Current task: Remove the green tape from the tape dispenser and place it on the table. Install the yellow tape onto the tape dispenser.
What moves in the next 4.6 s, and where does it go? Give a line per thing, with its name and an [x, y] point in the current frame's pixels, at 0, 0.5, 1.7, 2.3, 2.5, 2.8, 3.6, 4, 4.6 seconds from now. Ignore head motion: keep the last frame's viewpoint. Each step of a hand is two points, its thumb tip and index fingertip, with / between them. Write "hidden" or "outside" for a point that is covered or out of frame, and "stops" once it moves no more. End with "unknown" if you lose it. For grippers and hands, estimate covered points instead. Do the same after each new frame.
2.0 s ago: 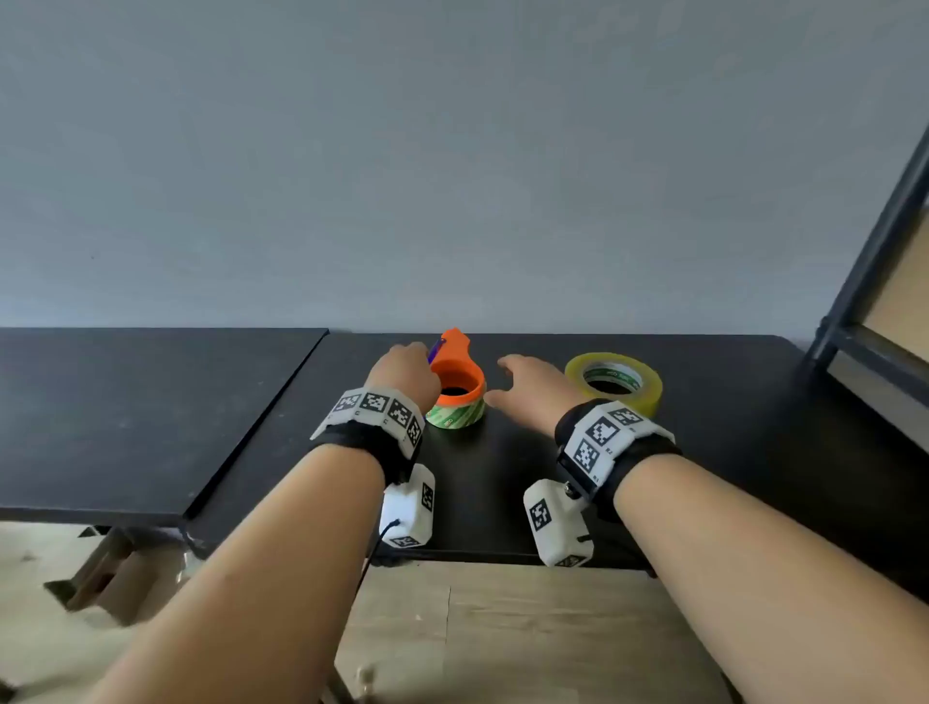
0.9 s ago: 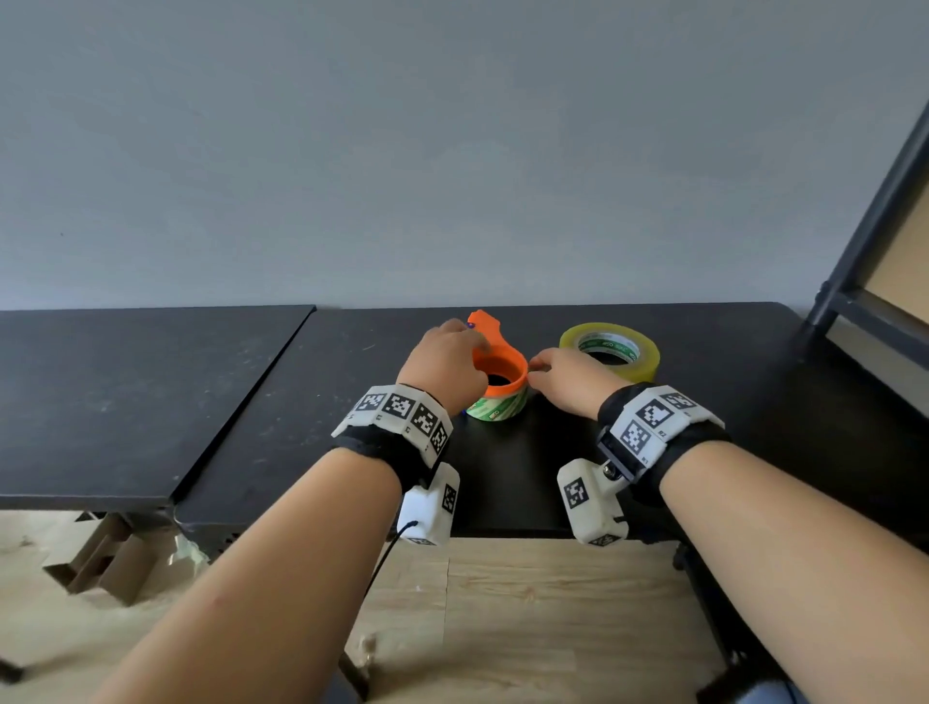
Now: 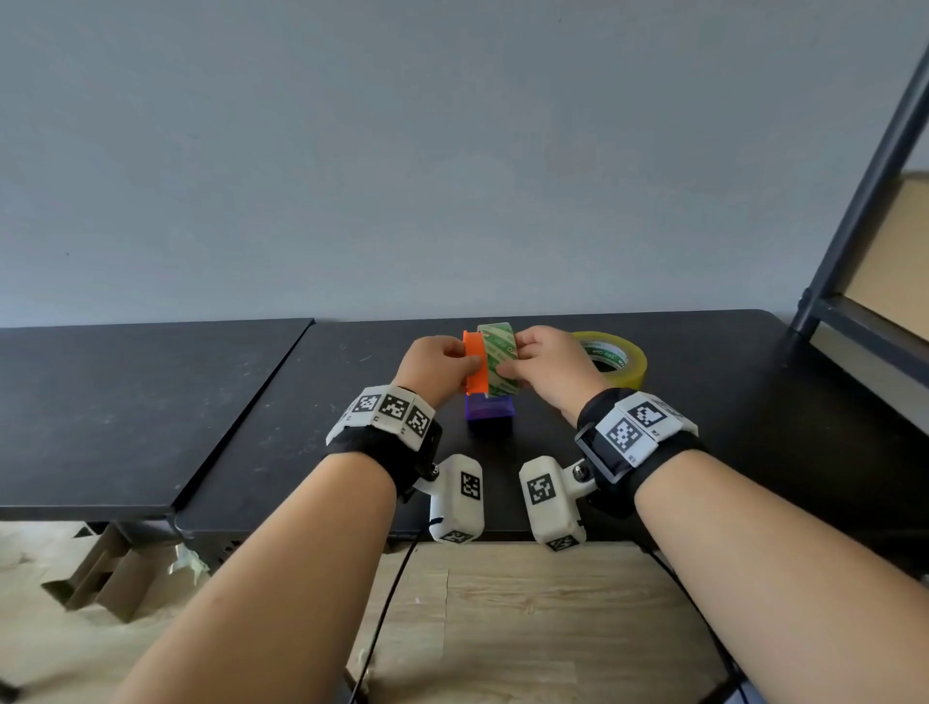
orange and purple tape dispenser: [478, 372] [469, 376] [476, 378] [472, 375] [471, 374] [469, 373] [442, 383] [439, 381] [450, 370]
green patterned tape roll: [499, 359] [504, 352] [704, 393] [719, 400] stops
left hand: [481, 363]/[481, 367] [458, 382]/[463, 384] [621, 375]/[617, 346] [505, 359]/[510, 337] [480, 368]/[485, 360] [458, 362]/[463, 365] [417, 376]/[418, 366] [401, 382]/[407, 368] [477, 354]/[479, 336]
right hand: [497, 372]/[504, 348] [512, 362]/[513, 343] [714, 401]/[698, 385] [607, 384]/[598, 371] [561, 387]/[556, 364] [496, 379]/[506, 368] [468, 380]/[464, 359] [499, 373]/[479, 351] [591, 377]/[581, 384]

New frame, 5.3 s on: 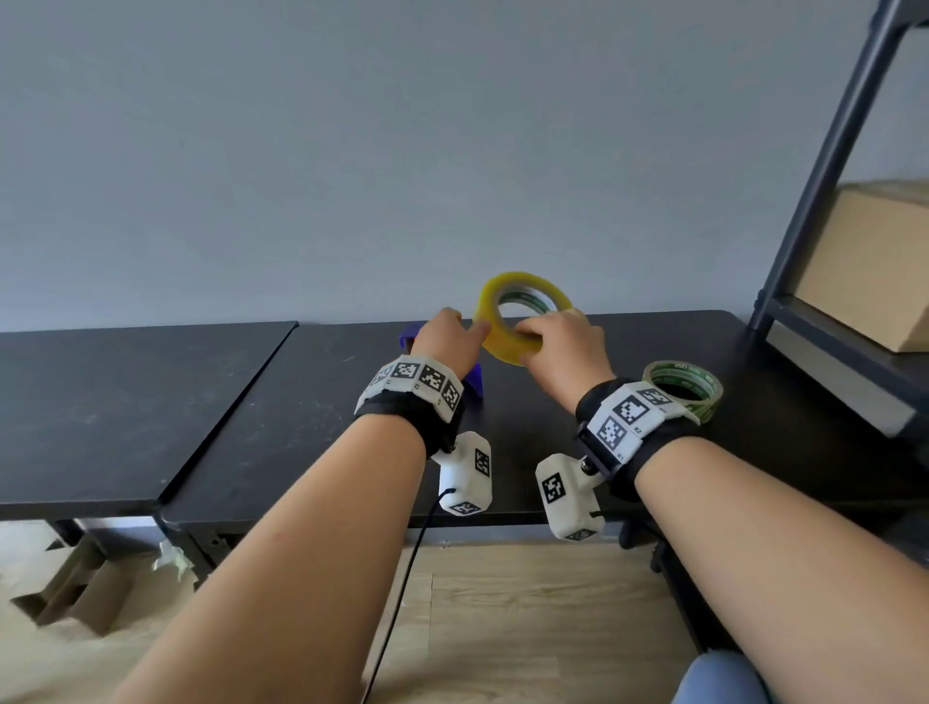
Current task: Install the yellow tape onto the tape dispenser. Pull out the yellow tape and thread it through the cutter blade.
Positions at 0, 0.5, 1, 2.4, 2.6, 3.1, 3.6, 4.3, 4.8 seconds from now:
orange and purple tape dispenser: [447, 367] [447, 367] [447, 367] [447, 367] [415, 366] [434, 351] [464, 330] [475, 323] [473, 323]
yellow tape roll: [524, 316] [455, 322] [400, 357] [418, 391] [416, 391] [430, 377] [463, 355] [485, 363] [486, 363]
left hand: [484, 316]/[456, 311] [426, 318]/[427, 329] [359, 347]/[363, 365] [376, 386]/[386, 391] [370, 396]/[383, 395] [393, 374]/[396, 385] [444, 328]/[455, 344] [482, 353]/[480, 357] [483, 354]/[480, 361]
right hand: [531, 341]/[510, 336] [464, 313]/[470, 302] [426, 353]/[436, 375] [425, 392]/[415, 375] [405, 411]/[408, 396] [433, 399]/[427, 365] [471, 372]/[461, 355] [493, 326]/[488, 338] [495, 335]/[494, 338]

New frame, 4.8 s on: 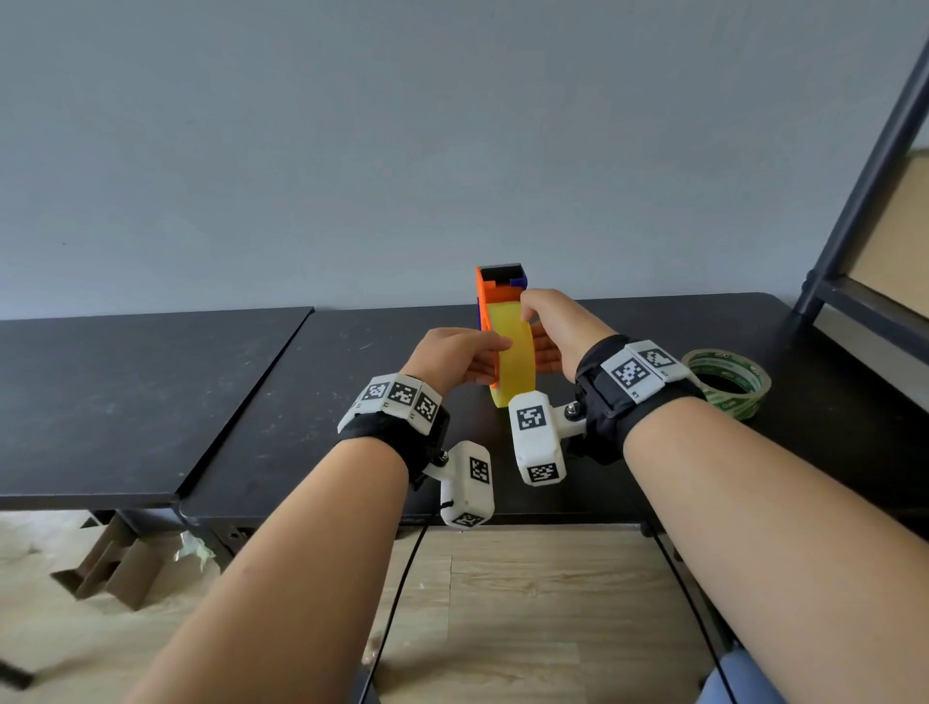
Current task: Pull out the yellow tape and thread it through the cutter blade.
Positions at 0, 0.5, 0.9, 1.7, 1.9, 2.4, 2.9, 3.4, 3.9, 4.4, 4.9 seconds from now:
left hand: [508, 343]/[505, 350] [503, 319]/[500, 351] [501, 349]/[504, 349] [503, 345]/[503, 348] [506, 338]/[501, 343] [498, 310]/[495, 349] [507, 324]/[502, 350] [502, 305]/[490, 349] [510, 328]/[506, 346] [500, 304]/[492, 353] [506, 339]/[500, 345]
right hand: [521, 323]/[520, 326] [519, 338]/[514, 340] [517, 324]/[511, 331] [518, 332]/[510, 338] stops

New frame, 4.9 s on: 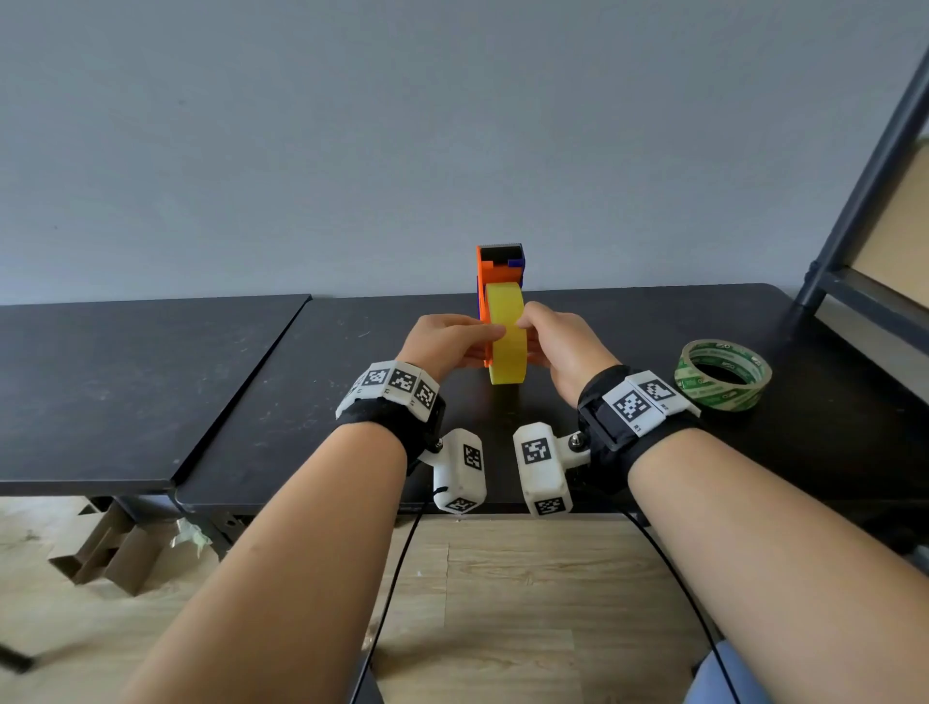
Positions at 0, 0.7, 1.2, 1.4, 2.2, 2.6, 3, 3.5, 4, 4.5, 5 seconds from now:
left hand: [505, 328]/[499, 333] [495, 293]/[488, 336] [504, 316]/[500, 333] [502, 309]/[496, 336] [501, 315]/[497, 333] [498, 296]/[488, 337] [495, 298]/[485, 338] [501, 316]/[498, 332] [500, 296]/[487, 337] stops
right hand: [515, 319]/[511, 330] [510, 325]/[502, 336] [508, 319]/[503, 332] [511, 319]/[504, 331] [508, 322]/[498, 337] [510, 328]/[500, 330] [510, 326]/[497, 329] [511, 324]/[500, 329] [515, 330]/[502, 333] [516, 336]/[498, 336] [517, 336]/[520, 308]

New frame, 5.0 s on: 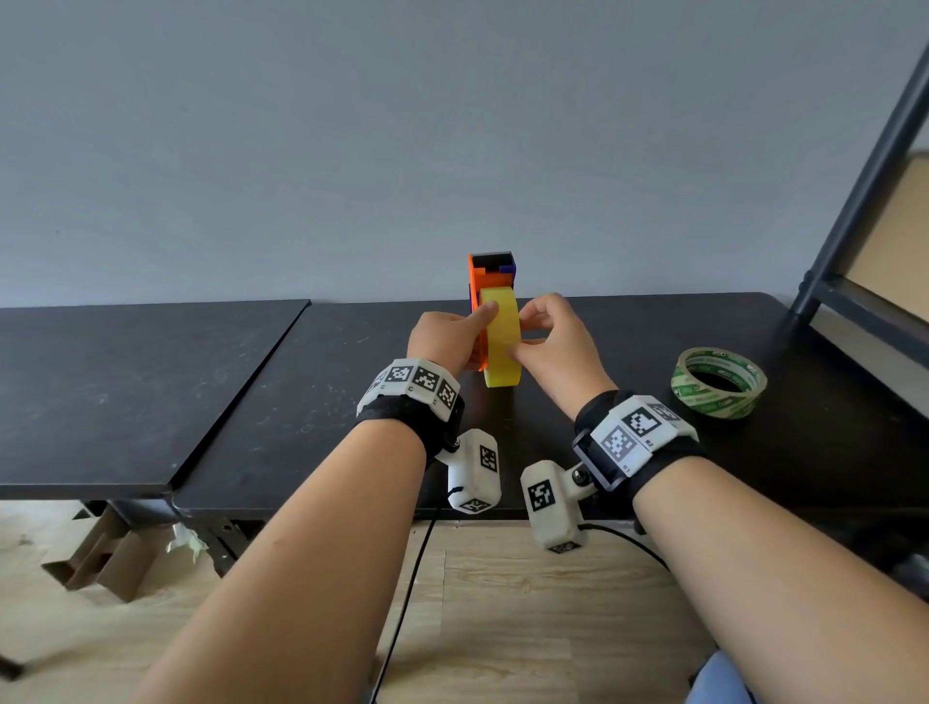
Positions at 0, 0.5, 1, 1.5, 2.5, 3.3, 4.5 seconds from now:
left hand: [498, 299]/[487, 343] [486, 346]/[495, 341] [501, 353]/[501, 336] stops
right hand: [515, 342]/[519, 315] [509, 332]/[517, 323] [513, 327]/[521, 309] [526, 326]/[523, 336] [514, 316]/[506, 320] [524, 314]/[518, 298] [514, 290]/[507, 300]

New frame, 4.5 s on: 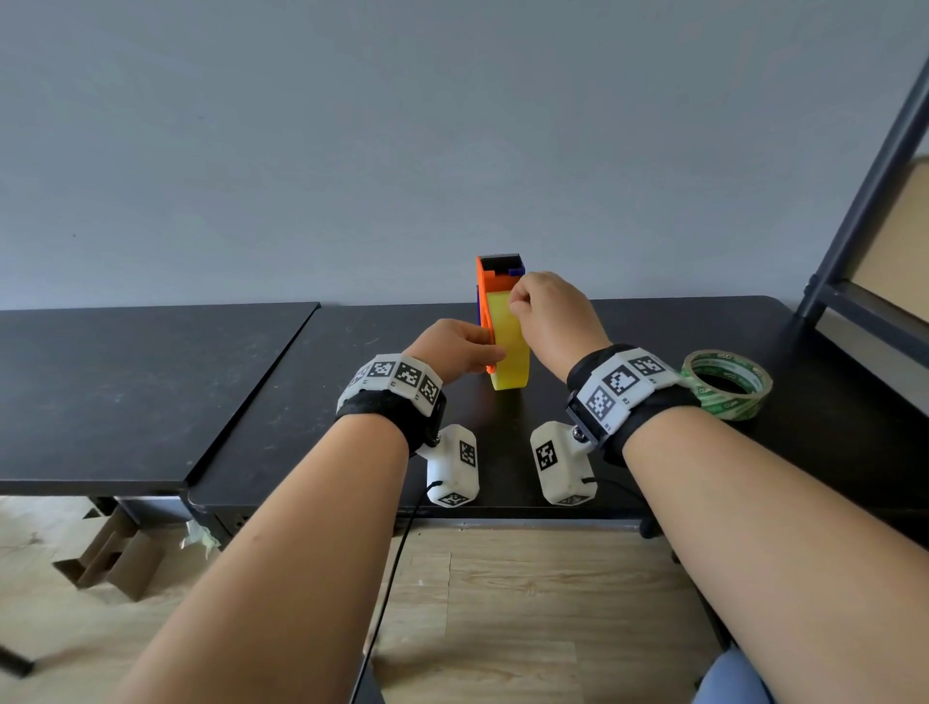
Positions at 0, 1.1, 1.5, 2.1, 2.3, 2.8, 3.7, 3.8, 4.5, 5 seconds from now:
orange and purple tape dispenser: [496, 303] [484, 307] [496, 301] [504, 302] [508, 302] [511, 302] [514, 304] [514, 303] [516, 302] [521, 307]
left hand: [505, 352]/[507, 351] [486, 323]/[497, 340] [492, 331]/[503, 339] [514, 354]/[517, 342] [515, 359]/[517, 339] [521, 323]/[522, 332] [514, 362]/[518, 343] [514, 362]/[520, 343] [530, 342]/[527, 341] [537, 334]/[527, 342]
right hand: [522, 293]/[516, 303] [525, 288]/[518, 299] [525, 291]/[517, 303] [526, 287]/[517, 298] [521, 287]/[510, 295] [523, 291]/[519, 307] [529, 286]/[520, 305] [534, 283]/[521, 300] [530, 293]/[535, 298] [554, 289]/[551, 296]

